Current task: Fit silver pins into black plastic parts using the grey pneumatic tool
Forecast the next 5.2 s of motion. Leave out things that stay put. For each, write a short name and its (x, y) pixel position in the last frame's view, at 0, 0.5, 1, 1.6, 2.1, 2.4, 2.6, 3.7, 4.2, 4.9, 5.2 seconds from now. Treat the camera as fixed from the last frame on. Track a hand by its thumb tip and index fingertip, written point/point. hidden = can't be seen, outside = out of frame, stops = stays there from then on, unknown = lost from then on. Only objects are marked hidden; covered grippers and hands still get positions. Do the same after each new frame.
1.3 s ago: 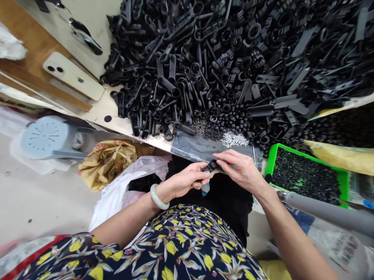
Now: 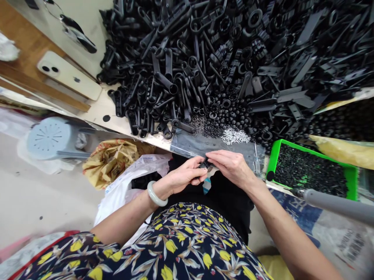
black plastic ring-ended part: (205, 164) (206, 143) (196, 141) (201, 147) (201, 149) (201, 147) (202, 149) (210, 155) (209, 158) (210, 145) (208, 141)
left hand: (212, 172)/(209, 165) (202, 146)/(203, 147) (207, 143)/(204, 147) (216, 151)/(211, 154) (216, 152)/(209, 159) (215, 151)/(205, 160) (217, 152)/(205, 161) (221, 159)/(219, 161) (214, 169)/(217, 166) (206, 154)/(215, 139) (200, 150)/(210, 132)
right hand: (211, 160)/(204, 157) (227, 147)/(222, 144) (217, 144)/(214, 146) (217, 150)/(214, 150) (217, 154)/(213, 153) (218, 158)/(214, 151) (218, 158)/(215, 153) (226, 160)/(224, 157) (216, 163)/(212, 160) (231, 156)/(226, 153) (229, 158)/(224, 155)

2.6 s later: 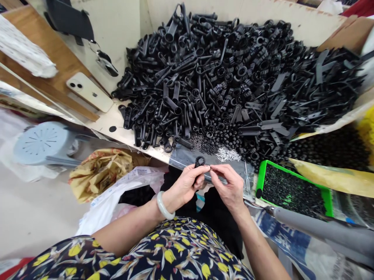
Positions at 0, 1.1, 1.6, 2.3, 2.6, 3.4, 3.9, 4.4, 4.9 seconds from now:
black plastic ring-ended part: (199, 163) (206, 169) (204, 173) (206, 161) (204, 157) (203, 159) (187, 158) (190, 160) (198, 166)
left hand: (212, 167)/(201, 175) (215, 174)/(213, 176) (209, 183)/(211, 180) (202, 169)/(210, 156) (197, 165)/(206, 149) (201, 161)/(200, 164) (199, 159)/(191, 165) (201, 161)/(196, 167) (207, 169)/(202, 176)
right hand: (213, 173)/(210, 168) (219, 176)/(218, 173) (210, 178)/(207, 175) (224, 172)/(219, 169) (222, 173)/(218, 171) (209, 161)/(207, 162) (211, 164)/(208, 163) (210, 163)/(207, 164) (212, 171)/(207, 171)

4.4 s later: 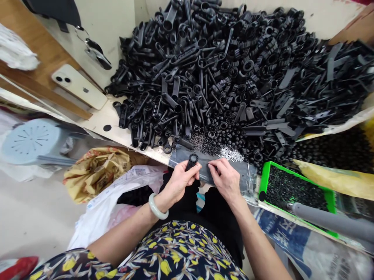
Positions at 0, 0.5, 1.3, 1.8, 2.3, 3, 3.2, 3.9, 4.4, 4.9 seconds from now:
black plastic ring-ended part: (191, 163) (200, 168) (202, 168) (203, 171) (202, 174) (205, 174) (207, 174) (207, 180) stops
left hand: (203, 164)/(197, 170) (209, 172)/(204, 179) (214, 173)/(208, 178) (216, 175)/(210, 181) (214, 178)/(210, 183) (217, 178)/(213, 183) (218, 178)/(212, 186) (214, 180)/(213, 189) (213, 180)/(215, 186) (211, 181)/(214, 186)
right hand: (212, 165)/(209, 166) (215, 175)/(209, 174) (216, 177)/(212, 174) (216, 180)/(214, 175) (215, 184)/(213, 180) (216, 182)/(214, 178) (218, 181)/(215, 178) (214, 184)/(210, 180) stops

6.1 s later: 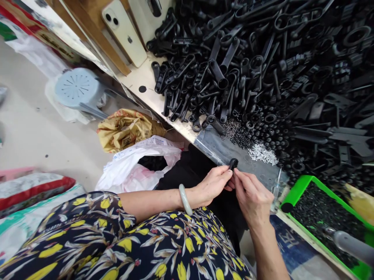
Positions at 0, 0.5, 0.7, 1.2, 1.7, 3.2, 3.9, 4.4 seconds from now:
black plastic ring-ended part: (232, 166) (231, 165) (232, 165) (232, 165) (231, 165) (238, 162) (239, 165) (240, 167)
left hand: (238, 171)/(238, 180) (238, 170)/(237, 179) (239, 169)/(236, 178) (237, 169)/(234, 178) (238, 172)/(231, 177) (238, 167)/(241, 154) (244, 171)/(243, 161) (250, 172)/(249, 175)
right hand: (236, 176)/(235, 171) (237, 174)/(235, 169) (237, 173)/(235, 170) (240, 173)/(239, 179) (238, 179)/(232, 179) (254, 184)/(248, 179) (247, 185)/(242, 183) (241, 184)/(243, 182)

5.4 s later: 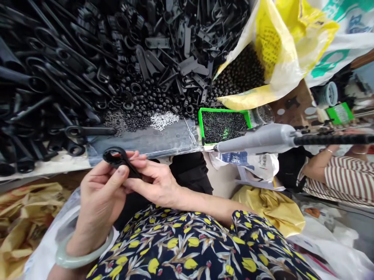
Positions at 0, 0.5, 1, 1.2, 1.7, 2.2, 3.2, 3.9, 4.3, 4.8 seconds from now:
black plastic ring-ended part: (124, 163) (147, 159) (143, 162) (148, 163) (145, 160) (144, 149) (125, 154) (151, 143) (142, 135) (145, 135)
left hand: (134, 161)/(131, 154) (149, 168)/(142, 143) (144, 171)/(142, 145) (145, 173)/(136, 143) (142, 169)/(147, 160) (145, 158)/(152, 150) (131, 156)/(126, 145) (148, 144)/(151, 141) (137, 135)/(145, 137) (144, 141)/(148, 136)
right hand: (122, 183)/(120, 169) (140, 167)/(139, 160) (141, 167)/(142, 162) (147, 166)/(149, 157) (141, 164)/(146, 156) (144, 156)/(141, 144) (140, 161)/(134, 156) (171, 124)/(164, 119) (163, 126)/(158, 126) (151, 125)/(151, 125)

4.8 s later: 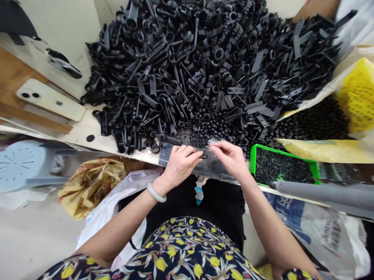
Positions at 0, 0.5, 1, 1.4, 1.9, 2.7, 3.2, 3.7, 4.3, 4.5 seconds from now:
black plastic ring-ended part: (202, 154) (202, 155) (208, 159) (204, 159) (201, 159) (205, 159) (210, 159) (209, 159) hidden hidden
left hand: (200, 159)/(203, 155) (203, 162)/(206, 156) (206, 161)/(207, 157) (206, 160)/(205, 157) (203, 160)/(202, 150) (207, 161)/(207, 153) (212, 160)/(210, 157) (210, 160)/(211, 157) stops
right hand: (211, 149)/(209, 147) (210, 136)/(210, 136) (211, 162)/(210, 157) (206, 158)/(205, 157) (205, 158)/(209, 161) (218, 154)/(218, 158) (216, 155)/(215, 158) (212, 159)/(211, 161) (211, 156)/(212, 161) (209, 156)/(208, 158)

